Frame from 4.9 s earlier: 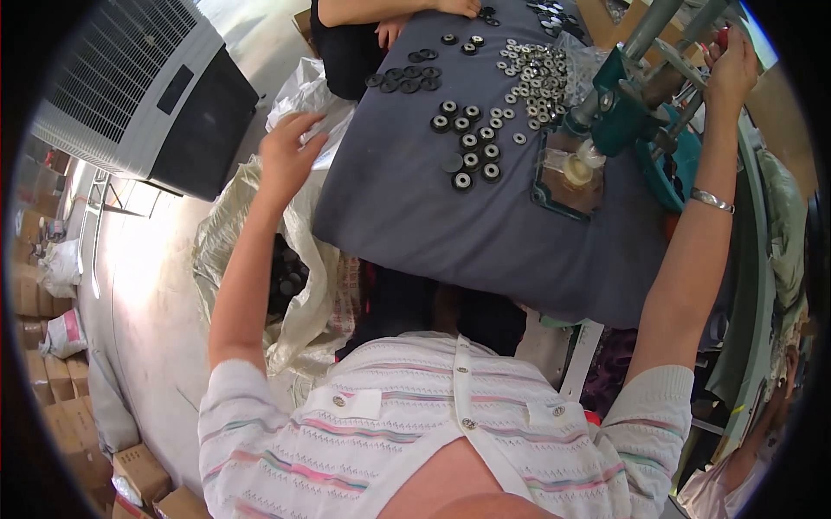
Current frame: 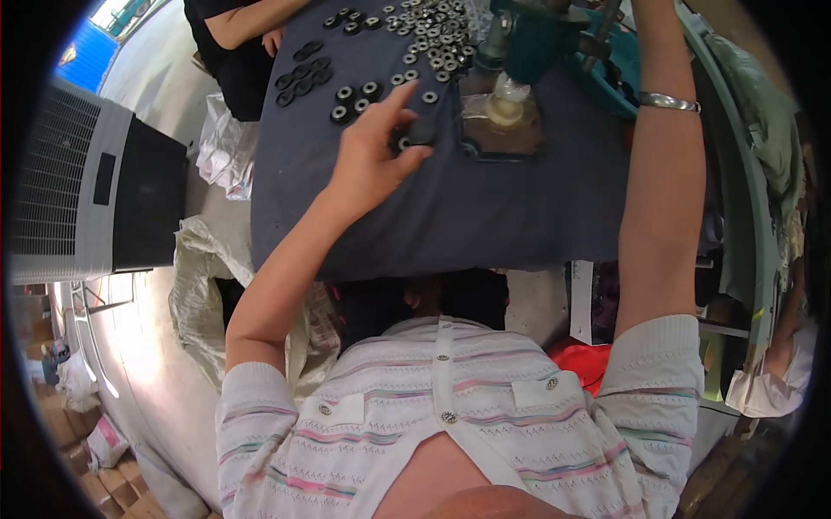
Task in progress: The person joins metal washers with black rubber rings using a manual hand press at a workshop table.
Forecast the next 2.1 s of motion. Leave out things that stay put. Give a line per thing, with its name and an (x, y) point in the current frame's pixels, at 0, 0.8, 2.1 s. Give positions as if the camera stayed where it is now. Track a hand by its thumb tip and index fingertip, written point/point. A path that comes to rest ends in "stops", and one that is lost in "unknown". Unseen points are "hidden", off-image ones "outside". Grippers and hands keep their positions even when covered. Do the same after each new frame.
black rubber ring: (421, 132) (497, 105) hidden
left hand: (418, 150)/(411, 83) (515, 124)/(494, 49) (280, 126)/(273, 109)

